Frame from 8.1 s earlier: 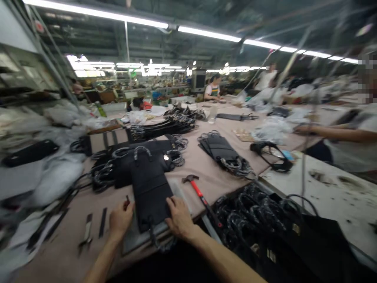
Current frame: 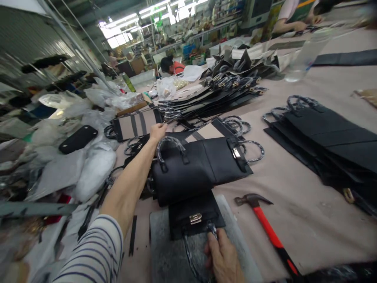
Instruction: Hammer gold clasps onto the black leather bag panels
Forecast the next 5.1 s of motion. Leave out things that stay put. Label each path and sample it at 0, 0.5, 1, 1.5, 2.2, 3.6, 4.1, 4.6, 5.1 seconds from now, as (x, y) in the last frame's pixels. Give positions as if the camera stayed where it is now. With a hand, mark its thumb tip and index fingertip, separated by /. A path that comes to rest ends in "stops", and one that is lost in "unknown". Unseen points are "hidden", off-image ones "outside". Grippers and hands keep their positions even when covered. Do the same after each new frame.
metal punch tool: hidden hidden hidden (116, 249) (116, 249) (118, 248) (128, 259) (150, 281) outside
black bag panel with gold clasp: (186, 185) (182, 198) (177, 197) (174, 206) (168, 256) (169, 243) (170, 246) (169, 244) (170, 239)
left hand: (168, 127)/(169, 129) (164, 166)/(156, 162) (162, 173)/(157, 163) (175, 248)/(177, 237) outside (123, 252)/(117, 256) (136, 267)/(136, 256) outside/(162, 276) outside

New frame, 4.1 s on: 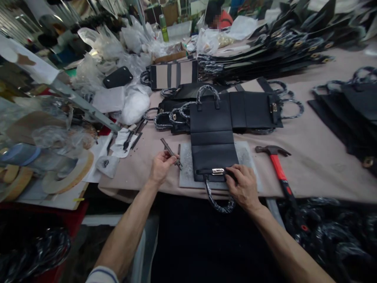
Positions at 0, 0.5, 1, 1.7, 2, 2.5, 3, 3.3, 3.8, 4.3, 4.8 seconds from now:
red-handled claw hammer: (282, 178) (282, 178) (282, 178) (282, 178) (282, 178) (282, 178) (282, 178) (281, 174) (283, 182) (270, 162) (278, 172)
metal punch tool: (170, 153) (184, 167) (186, 174) (186, 177) (186, 175) (190, 171) (199, 165) stops
left hand: (176, 157)/(174, 155) (194, 171)/(192, 167) (197, 174)/(197, 170) (195, 175)/(197, 172) (195, 174)/(197, 171) (198, 172)/(200, 169) (201, 171)/(205, 168) stops
right hand: (228, 174)/(226, 169) (228, 174)/(226, 169) (227, 174)/(226, 169) (228, 174)/(226, 168) (228, 174)/(226, 168) (228, 174)/(226, 168) (234, 175)/(232, 167) (270, 178)/(280, 174) (271, 172)/(276, 176) (265, 174)/(272, 182) (271, 174)/(272, 182)

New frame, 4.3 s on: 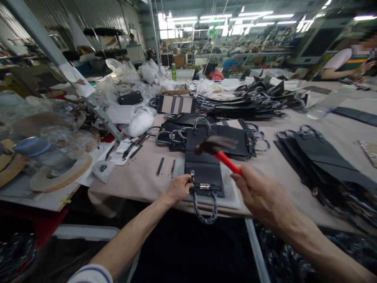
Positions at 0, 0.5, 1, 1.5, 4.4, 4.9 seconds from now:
red-handled claw hammer: (237, 171) (240, 177) (268, 193) (269, 204) stops
black bag panel with gold clasp: (203, 162) (203, 162) (203, 162) (209, 156) hidden hidden
right hand: (234, 179)/(239, 186) (237, 179)/(239, 186) (264, 191)/(263, 198) (212, 193)/(216, 179) outside outside

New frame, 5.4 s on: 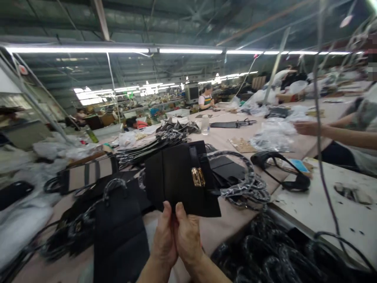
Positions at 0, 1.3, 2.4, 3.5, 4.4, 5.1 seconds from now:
black bag panel with beige lining: (180, 179) (118, 258) (89, 272) outside outside outside
left hand: (171, 205)/(176, 196) outside/(107, 267) outside outside outside outside

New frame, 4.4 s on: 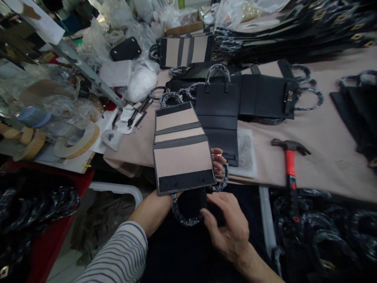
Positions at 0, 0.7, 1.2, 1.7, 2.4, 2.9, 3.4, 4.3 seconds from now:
black bag panel with gold clasp: (218, 122) (218, 122) (218, 122) (218, 122) (218, 122) (218, 122) (205, 127) (154, 89)
black bag panel with beige lining: (182, 148) (182, 149) (191, 156) (192, 157) (195, 150) (198, 146) (258, 141) (238, 133)
right hand: (205, 210)/(206, 197) (207, 183)/(205, 177) (218, 188)/(215, 184) (222, 189)/(220, 186) (224, 184)/(222, 177) (220, 189)/(219, 170) (275, 175)/(273, 176) (244, 166)/(244, 164)

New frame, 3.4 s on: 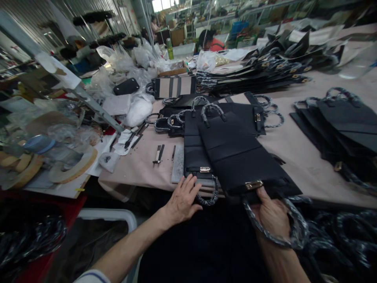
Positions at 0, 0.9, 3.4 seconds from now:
black leather bag panel with handles: (352, 122) (352, 122) outside
black bag panel with gold clasp: (194, 145) (150, 116) (142, 128)
black bag panel with beige lining: (242, 156) (224, 149) (207, 153)
left hand: (200, 205)/(202, 185) (129, 146)/(135, 149) (152, 164)/(151, 160)
right hand: (255, 184)/(255, 186) (229, 178)/(230, 177) outside

